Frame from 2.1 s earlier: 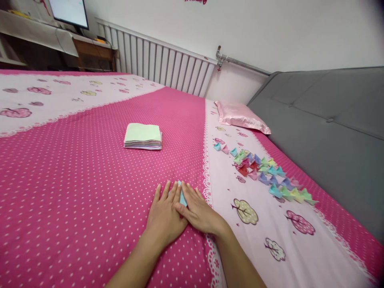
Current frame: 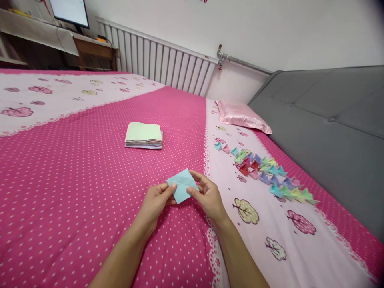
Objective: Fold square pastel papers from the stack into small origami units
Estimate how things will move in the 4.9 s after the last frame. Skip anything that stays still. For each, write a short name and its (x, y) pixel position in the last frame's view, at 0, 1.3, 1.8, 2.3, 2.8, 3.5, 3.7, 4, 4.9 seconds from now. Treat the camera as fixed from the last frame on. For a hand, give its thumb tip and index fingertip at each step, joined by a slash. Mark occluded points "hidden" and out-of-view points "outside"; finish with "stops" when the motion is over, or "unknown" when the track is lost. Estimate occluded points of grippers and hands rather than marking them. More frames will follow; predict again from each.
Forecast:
left hand: (180, 184)/(185, 187) (178, 184)/(185, 184) (178, 182)/(184, 186) (182, 188)/(185, 194) (180, 185)/(184, 188) (170, 178)/(179, 179) (164, 175)/(176, 179) (177, 181)/(183, 184) (169, 177)/(177, 180)
right hand: (189, 188)/(190, 171) (191, 198)/(178, 189) (187, 190)/(195, 184) (186, 190)/(192, 178) (191, 187)/(195, 175) (194, 184)/(195, 171) (195, 184)/(196, 171) (194, 185)/(195, 172) (193, 186)/(194, 174)

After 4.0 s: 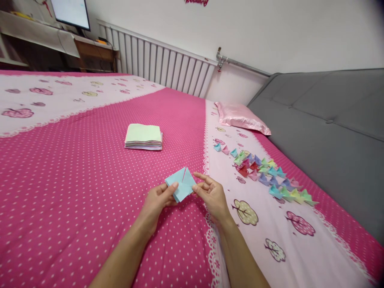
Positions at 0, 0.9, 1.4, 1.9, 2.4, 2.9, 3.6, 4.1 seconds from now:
light blue origami paper: (181, 184) (180, 185) (178, 186) (180, 185) (184, 189) (186, 192) (186, 196) (187, 197)
left hand: (177, 182)/(182, 185) (169, 178)/(177, 181) (182, 188)/(181, 195) (177, 184)/(180, 183) (180, 187)/(183, 187) (178, 186)/(183, 190) (177, 188)/(183, 192) (180, 185)/(186, 195)
right hand: (193, 186)/(195, 173) (192, 187)/(193, 175) (191, 188)/(190, 182) (192, 187)/(193, 175) (187, 191)/(187, 181) (186, 191)/(182, 184) (187, 192)/(179, 188) (191, 198)/(180, 197)

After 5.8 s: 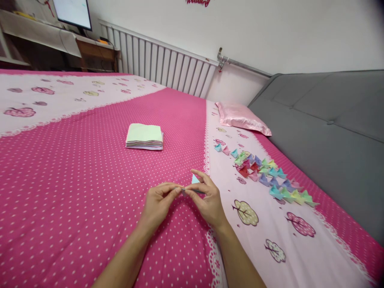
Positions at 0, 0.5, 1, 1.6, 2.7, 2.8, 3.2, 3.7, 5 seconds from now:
light blue origami paper: (190, 187) (191, 183) (182, 188) (180, 189) (180, 186) (179, 187) (179, 190) (178, 191) (182, 196)
left hand: (181, 189)/(185, 191) (172, 179)/(178, 183) (176, 188)/(184, 187) (177, 190)/(184, 189) (184, 190)/(189, 190) (185, 191)/(188, 192) (182, 188)/(182, 192) (178, 185)/(183, 189) (181, 187)/(181, 191)
right hand: (188, 191)/(184, 188) (192, 187)/(187, 185) (183, 198)/(176, 200) (190, 193)/(186, 190) (190, 186)/(191, 189) (190, 187)/(191, 190) (186, 191)/(189, 192) (191, 186)/(194, 184) (186, 191)/(187, 192)

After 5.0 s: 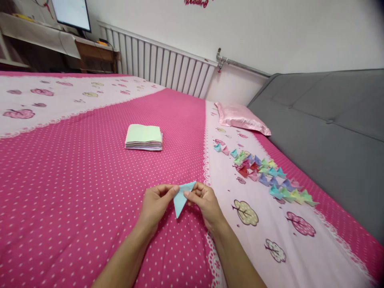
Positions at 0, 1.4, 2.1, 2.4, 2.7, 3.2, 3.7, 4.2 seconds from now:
light blue origami paper: (181, 197) (180, 196) (177, 193) (178, 193) (179, 193) (186, 198) (189, 190) (185, 194)
left hand: (181, 187)/(181, 191) (177, 186)/(178, 195) (173, 183)/(177, 191) (174, 183)/(177, 191) (174, 184)/(177, 193) (181, 187)/(184, 197) (190, 198)/(177, 172) (180, 191)/(185, 181)
right hand: (185, 192)/(186, 192) (197, 180)/(188, 191) (189, 187)/(183, 187) (186, 189)/(182, 189) (180, 194)/(177, 188) (182, 194)/(181, 185) (193, 189)/(188, 185) (191, 191)/(187, 182)

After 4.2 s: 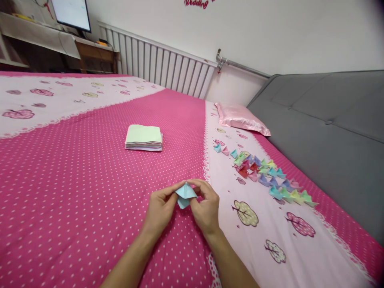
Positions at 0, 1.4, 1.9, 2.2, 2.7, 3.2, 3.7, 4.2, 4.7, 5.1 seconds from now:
light blue origami paper: (185, 194) (186, 191) (188, 192) (189, 193) (191, 193) (192, 198) (190, 196) (189, 195) (188, 192) (184, 197)
left hand: (181, 191)/(185, 182) (189, 199)/(185, 176) (190, 199)/(186, 208) (190, 199)/(185, 210) (192, 201)/(185, 208) (191, 204)/(186, 214) (190, 202)/(186, 212) (190, 200)/(185, 209) (191, 200)/(186, 207) (192, 202)/(189, 212)
right hand: (191, 191)/(187, 182) (186, 189)/(185, 187) (189, 186)/(188, 188) (192, 184)/(193, 191) (196, 181)/(197, 192) (187, 191)/(188, 191) (189, 188)/(188, 188) (193, 183)/(191, 179) (192, 185)/(189, 187) (187, 188)/(185, 194)

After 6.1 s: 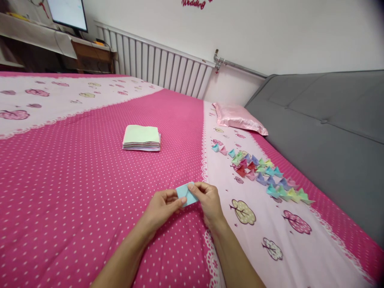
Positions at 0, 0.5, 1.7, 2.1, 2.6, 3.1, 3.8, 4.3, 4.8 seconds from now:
light blue origami paper: (187, 194) (182, 199) (178, 191) (175, 191) (176, 192) (178, 192) (180, 192) stops
left hand: (189, 199)/(189, 200) (187, 197)/(186, 202) (180, 187)/(182, 189) (176, 186)/(180, 190) (174, 185)/(180, 189) (179, 189)/(183, 191) (177, 193)/(187, 188) (184, 191)/(190, 189) (181, 189)/(187, 190)
right hand: (190, 185)/(187, 189) (183, 189)/(180, 193) (183, 190)/(186, 190) (184, 199)/(181, 189) (184, 198)/(179, 190) (184, 197)/(178, 192) (181, 194)/(179, 192) (184, 190)/(183, 190) (188, 187)/(192, 183)

